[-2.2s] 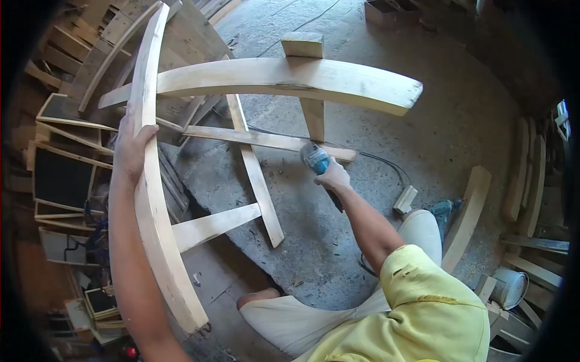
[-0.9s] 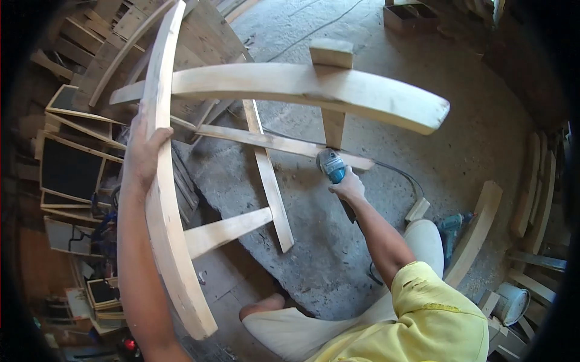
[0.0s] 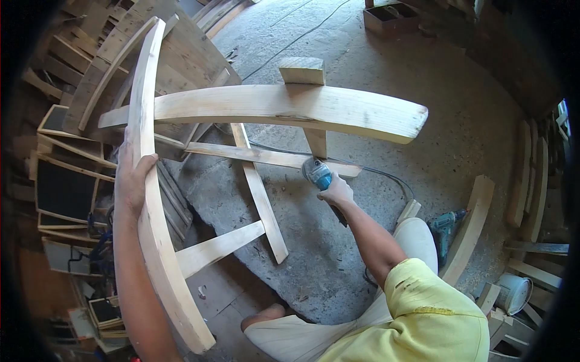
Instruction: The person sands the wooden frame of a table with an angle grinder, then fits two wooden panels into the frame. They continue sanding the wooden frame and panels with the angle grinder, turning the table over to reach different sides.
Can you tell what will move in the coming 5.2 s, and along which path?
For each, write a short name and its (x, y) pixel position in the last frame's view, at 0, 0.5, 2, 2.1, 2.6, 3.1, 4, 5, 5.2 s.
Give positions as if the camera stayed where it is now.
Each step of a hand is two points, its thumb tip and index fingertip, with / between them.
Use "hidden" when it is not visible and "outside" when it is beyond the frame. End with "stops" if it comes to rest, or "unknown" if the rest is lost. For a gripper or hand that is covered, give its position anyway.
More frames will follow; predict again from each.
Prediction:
blue angle grinder with sanding disc: (322, 179) (348, 180) (354, 214) (365, 204) (328, 244) (317, 237) (172, 151) hidden hidden
wooden folding table with crossed legs: (207, 143) (211, 145) (200, 143) (198, 142) (184, 144) (159, 158) (121, 131) (127, 129) (120, 145)
left hand: (152, 156)/(131, 130) (151, 155)/(132, 129) (152, 158)/(132, 130) (151, 157)/(128, 128) (149, 152)/(125, 131) (136, 144)/(128, 129) (131, 145)/(132, 134) (146, 144)/(140, 130) (135, 185)/(138, 160)
right hand: (321, 197)/(333, 181) (345, 197)/(359, 183) (344, 222)/(356, 213) (354, 208)/(365, 201) (321, 255)/(329, 242) (307, 259)/(319, 237) (175, 199)/(193, 159) unknown

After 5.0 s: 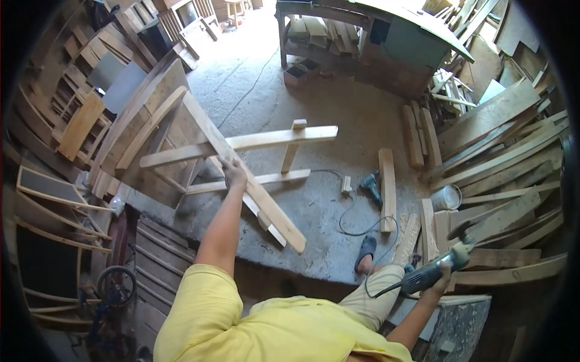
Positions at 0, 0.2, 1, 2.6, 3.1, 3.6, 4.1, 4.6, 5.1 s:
blue angle grinder with sanding disc: (440, 268) (471, 284) (455, 301) (500, 138) hidden outside outside outside outside
wooden folding table with crossed legs: (213, 154) (206, 164) (203, 173) stops
left hand: (235, 158)/(219, 155) (230, 181)/(218, 173) (262, 259)/(260, 254) (284, 235)/(248, 222) (462, 72)/(457, 80) unknown
right hand: (444, 263)/(440, 257) (479, 282)/(475, 270) (470, 303)/(466, 284) (507, 127)/(496, 124) unknown

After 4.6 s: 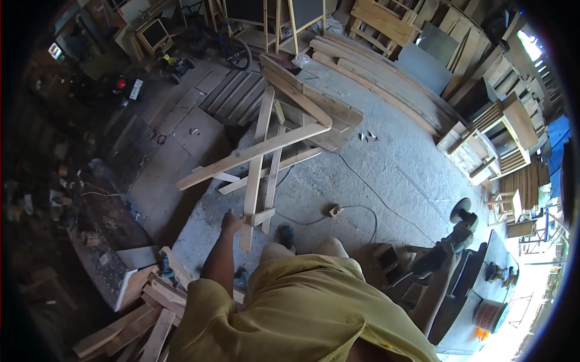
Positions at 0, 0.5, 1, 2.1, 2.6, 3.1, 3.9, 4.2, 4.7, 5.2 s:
blue angle grinder with sanding disc: (449, 246) (444, 174) (435, 160) (441, 130) (492, 161) (490, 298) (481, 310) (481, 277) stops
wooden folding table with crossed legs: (281, 140) (281, 140) (285, 130) (326, 93) (408, 100) (408, 100) (362, 123) (324, 102) (327, 61) (325, 66)
left hand: (245, 218)/(232, 209) (296, 158)/(283, 140) (307, 141)/(302, 128) (359, 140)/(361, 130) (450, 188)/(464, 168) (451, 191)/(448, 190) (323, 105)/(313, 104) (283, 70)/(272, 78) (289, 69)/(280, 75) (277, 67)/(269, 73)
right hand: (447, 241)/(451, 237) (439, 185)/(441, 185) (435, 178)/(437, 179) (431, 154)/(433, 157) (470, 171)/(464, 173) (477, 294)/(479, 311) (472, 302)/(478, 310) (408, 148)/(414, 145) (355, 123)/(356, 124) (365, 141)/(367, 141)

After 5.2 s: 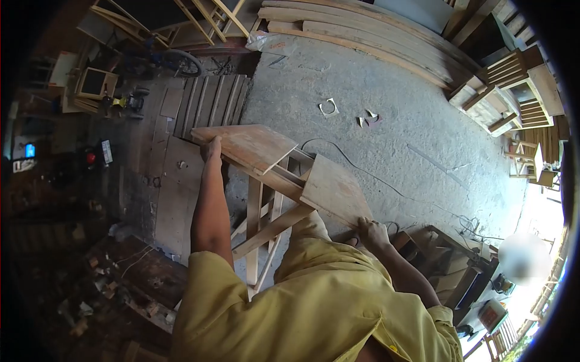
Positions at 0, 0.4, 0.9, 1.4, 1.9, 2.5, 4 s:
wooden folding table with crossed legs: (276, 190) (290, 188) (304, 177) (316, 185) (309, 196) (331, 265) (369, 250)
left hand: (218, 136)/(213, 141) (224, 124)/(215, 129) (214, 118)/(204, 125) (221, 120)/(214, 126) (258, 128)/(243, 131) (275, 252)/(259, 248) (329, 262)/(325, 259)
right hand: (360, 229)/(363, 224) (372, 254)/(375, 244) (383, 266)/(387, 257) (399, 243)/(401, 236) (397, 194)/(394, 188) (393, 189)/(393, 185) (458, 338)/(457, 341)

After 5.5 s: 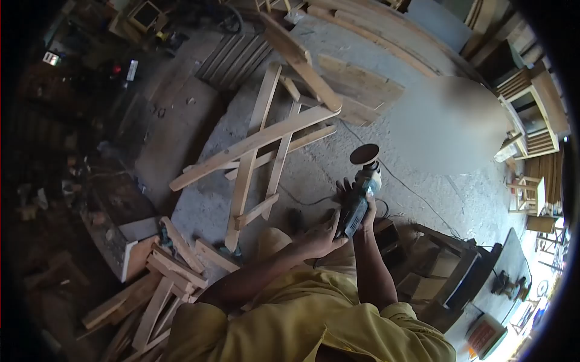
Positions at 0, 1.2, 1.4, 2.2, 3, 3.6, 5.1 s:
blue angle grinder with sanding disc: (361, 195) (332, 140) (333, 141) (324, 138) (339, 138) (326, 139) (333, 152)
wooden folding table with crossed legs: (285, 127) (297, 132) (298, 130) (301, 126) (295, 129) (295, 128) (288, 132)
left hand: (347, 240)/(337, 204) (270, 120)/(262, 110) (268, 119)/(260, 109) (269, 119)/(261, 109) (269, 120)/(260, 111) (268, 119)/(259, 109) (266, 120)/(262, 114)
right hand: (369, 193)/(354, 181) (331, 151)/(337, 142) (331, 149)/(338, 141) (326, 147)/(331, 138) (337, 148)/(343, 139) (328, 149)/(333, 140) (330, 150)/(333, 149)

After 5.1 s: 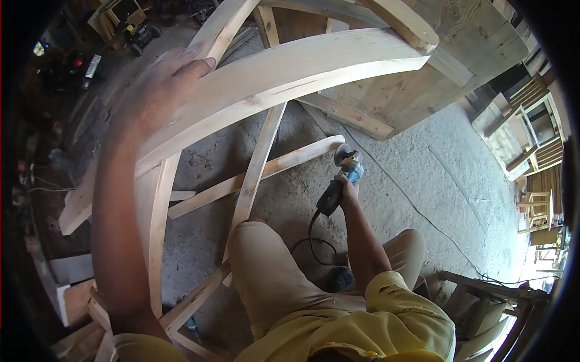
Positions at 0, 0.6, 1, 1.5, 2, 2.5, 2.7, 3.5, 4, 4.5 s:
blue angle grinder with sanding disc: (343, 179) (357, 146) (314, 163) (335, 168) (298, 181) (286, 182) (297, 180) (277, 185) (277, 187) (275, 196)
wooden folding table with crossed legs: (272, 109) (259, 108) (255, 108) (250, 117) (211, 139) (213, 142) (204, 148) (200, 148) stops
left hand: (204, 62)/(201, 58) (202, 65)/(199, 51) (208, 68)/(198, 48) (200, 70)/(201, 58) (198, 65)/(187, 66) (205, 59)/(191, 78) (195, 70)/(183, 87) unknown
right hand: (339, 175)/(343, 173) (345, 149)/(351, 144) (308, 174)/(315, 162) (325, 180)/(336, 171) (289, 188)/(296, 182) (278, 191)/(291, 182) (285, 191)/(300, 182) (269, 196)/(285, 185) (270, 200)/(285, 190) (267, 208)/(284, 196)

